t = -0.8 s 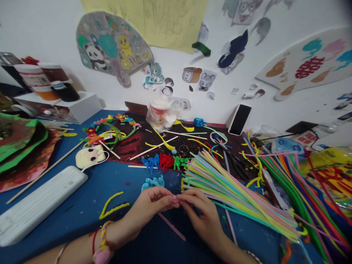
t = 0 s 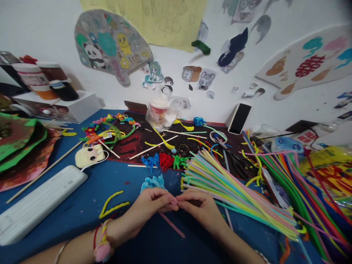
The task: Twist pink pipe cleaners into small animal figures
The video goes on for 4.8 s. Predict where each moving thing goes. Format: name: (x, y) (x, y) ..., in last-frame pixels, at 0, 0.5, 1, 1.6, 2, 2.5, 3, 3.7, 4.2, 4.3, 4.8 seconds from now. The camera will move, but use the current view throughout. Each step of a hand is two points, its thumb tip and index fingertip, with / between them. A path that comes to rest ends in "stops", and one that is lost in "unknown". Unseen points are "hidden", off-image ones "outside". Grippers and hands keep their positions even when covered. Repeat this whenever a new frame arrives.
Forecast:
folded pink pipe cleaner bundle: (174, 202) (175, 201) (174, 200) (175, 198) (166, 185) (153, 166) (168, 185) (178, 216) (178, 212) (180, 209) (177, 214)
straight pink pipe cleaner: (171, 224) (171, 224) (171, 224) (171, 224) (167, 219) (190, 186) (187, 193) (184, 226) (187, 223) (187, 220) (183, 222)
left hand: (173, 196)/(177, 202) (178, 207)/(180, 205) (179, 205)/(177, 211) (178, 206)/(179, 212) (166, 190)/(170, 194) (154, 172)/(156, 174) (168, 190)/(171, 194) (178, 218)/(176, 225) (178, 212)/(167, 220) (177, 206)/(167, 213) (177, 213)/(177, 229)
right hand: (178, 203)/(176, 202) (179, 205)/(179, 202) (179, 207)/(180, 204) (178, 204)/(179, 202) (172, 220)/(170, 219) (197, 195)/(191, 189) (191, 200)/(184, 195) (177, 211)/(174, 209) (180, 206)/(180, 207) (181, 204)/(180, 207) (178, 208)/(176, 210)

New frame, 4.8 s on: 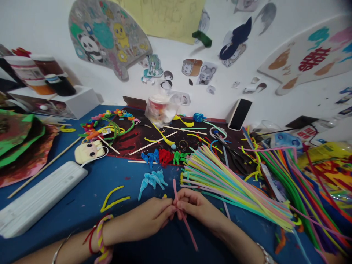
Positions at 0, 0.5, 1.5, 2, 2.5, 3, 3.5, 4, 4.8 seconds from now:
straight pink pipe cleaner: (183, 215) (182, 217) (175, 212) (177, 215) (178, 214) (176, 208) (176, 204) stops
left hand: (177, 207)/(177, 222) (178, 205)/(177, 220) (173, 206)/(177, 208) (175, 209)/(179, 214) (174, 211)/(180, 212) (170, 212)/(175, 208) (168, 206)/(173, 205) (170, 213)/(175, 214) (175, 201)/(173, 208)
right hand: (177, 202)/(176, 204) (178, 200)/(176, 202) (177, 206)/(176, 200) (179, 200)/(177, 199) (181, 195)/(178, 200) (179, 203)/(174, 200) (177, 213)/(172, 203) (178, 203)/(176, 207) (176, 205)/(175, 208)

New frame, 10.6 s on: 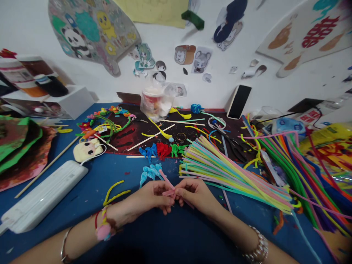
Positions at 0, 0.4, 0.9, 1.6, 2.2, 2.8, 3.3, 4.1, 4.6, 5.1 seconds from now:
folded pink pipe cleaner bundle: (171, 194) (173, 200) (172, 195) (172, 202) (173, 200) (174, 204) (173, 207) (175, 199) stops
straight pink pipe cleaner: (174, 190) (173, 189) (172, 189) (170, 191) (171, 193) (171, 195) (169, 199) (172, 190) stops
left hand: (176, 202)/(176, 198) (176, 190)/(176, 200) (177, 190)/(174, 205) (175, 193)/(173, 207) (179, 201)/(177, 208) (179, 200)/(174, 205) (176, 204)/(173, 209) (176, 191)/(174, 201) (176, 190)/(173, 206) (178, 195)/(178, 206)
right hand: (174, 190)/(175, 194) (175, 190)/(175, 196) (177, 186)/(172, 190) (173, 195)/(173, 194) (174, 195)/(175, 197) (174, 194)/(174, 198) (172, 197)/(173, 200) (176, 190)/(172, 193) (175, 194)/(173, 196) (175, 191)/(174, 195)

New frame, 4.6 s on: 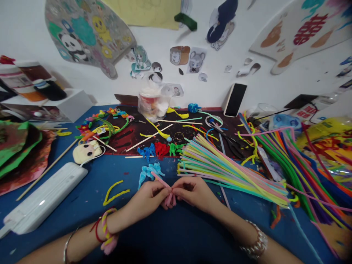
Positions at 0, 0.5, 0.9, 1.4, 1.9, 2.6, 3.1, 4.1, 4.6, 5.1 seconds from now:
folded pink pipe cleaner bundle: (170, 198) (172, 197) (170, 191) hidden hidden (166, 198) (166, 196) (166, 200) (165, 202) (164, 202)
left hand: (173, 188)/(171, 203) (175, 192)/(176, 203) (171, 189)/(167, 205) (173, 194)/(174, 204) (173, 193)/(174, 208) (168, 188)/(169, 196) (170, 188)/(171, 189) (170, 185)/(167, 189) stops
right hand: (173, 191)/(171, 194) (173, 188)/(172, 192) (172, 186)/(172, 189) (169, 191)/(172, 193) (170, 191)/(172, 191) (170, 191)/(172, 196) (169, 191)/(170, 196) (170, 193)/(170, 200) (169, 195)/(171, 200) (167, 195)/(171, 199)

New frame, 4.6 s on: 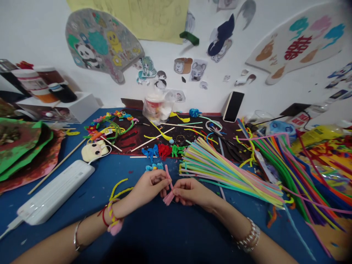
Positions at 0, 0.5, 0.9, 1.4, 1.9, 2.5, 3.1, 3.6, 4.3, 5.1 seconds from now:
folded pink pipe cleaner bundle: (169, 197) (168, 197) (168, 195) (171, 187) (171, 188) (169, 191) stops
straight pink pipe cleaner: (172, 188) (172, 188) (172, 186) (172, 181) stops
left hand: (173, 181)/(171, 183) (173, 181)/(171, 184) (172, 179)/(171, 183) (172, 186)/(168, 198) (171, 186)/(167, 198) (171, 183)/(168, 193) (173, 184)/(171, 189) (173, 185)/(172, 191) stops
right hand: (173, 191)/(174, 196) (171, 190)/(174, 195) (171, 188)/(176, 193) (173, 183)/(174, 189) (172, 185)/(173, 189) (173, 190)/(171, 190) (173, 190)/(174, 193) (172, 190)/(176, 195) (173, 192)/(178, 196) (173, 189)/(178, 194)

